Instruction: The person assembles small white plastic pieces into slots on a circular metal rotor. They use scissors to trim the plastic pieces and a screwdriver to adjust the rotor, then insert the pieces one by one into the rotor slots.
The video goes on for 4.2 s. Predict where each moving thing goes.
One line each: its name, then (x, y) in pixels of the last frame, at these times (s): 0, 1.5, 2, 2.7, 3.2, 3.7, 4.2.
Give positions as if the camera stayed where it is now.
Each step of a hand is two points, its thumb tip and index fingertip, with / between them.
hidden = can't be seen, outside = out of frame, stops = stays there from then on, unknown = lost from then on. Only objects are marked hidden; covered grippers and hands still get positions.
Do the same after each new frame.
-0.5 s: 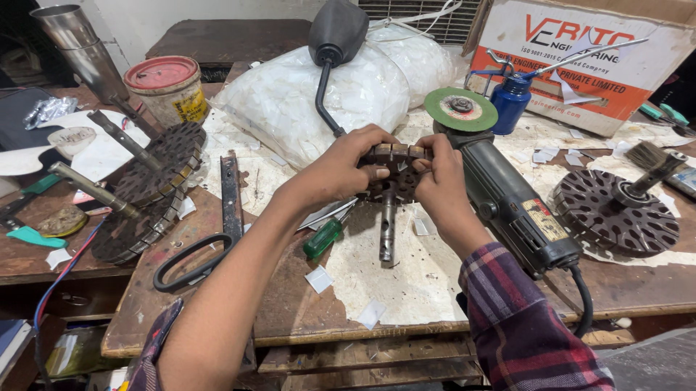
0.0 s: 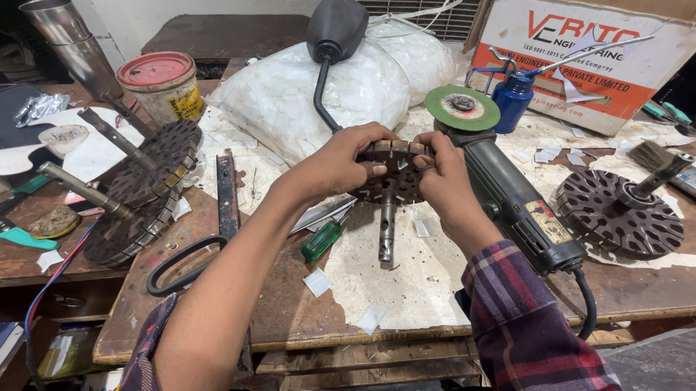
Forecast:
left hand: (387, 173)/(399, 149) (382, 168)/(395, 141) (379, 165)/(390, 130) (397, 183)/(399, 164) (394, 185)/(396, 162) (405, 186)/(407, 157) (401, 191)/(409, 168)

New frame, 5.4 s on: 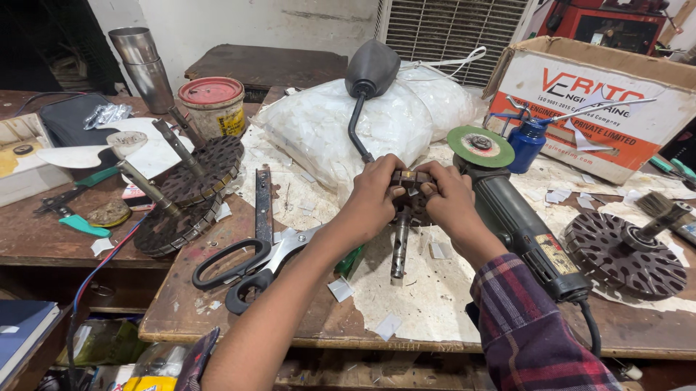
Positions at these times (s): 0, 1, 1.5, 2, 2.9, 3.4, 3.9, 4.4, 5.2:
slotted circular metal rotor with shaft: (407, 198) (403, 188) (404, 188) (405, 188) (408, 191) (409, 190) (408, 192) (409, 193) (424, 196)
left hand: (399, 191)/(401, 173) (408, 182)/(399, 158) (400, 176)/(402, 161) (402, 176)/(406, 164) (405, 178)/(413, 165) (407, 179)/(412, 165) (407, 180)/(407, 165) (409, 186)/(408, 165) (426, 192)/(427, 169)
right hand: (424, 189)/(414, 176) (419, 170)/(419, 158) (418, 167)/(414, 162) (413, 178)/(418, 160) (417, 181)/(432, 168) (424, 183)/(432, 166) (425, 186)/(429, 168) (425, 190)/(430, 170) (441, 194)/(442, 174)

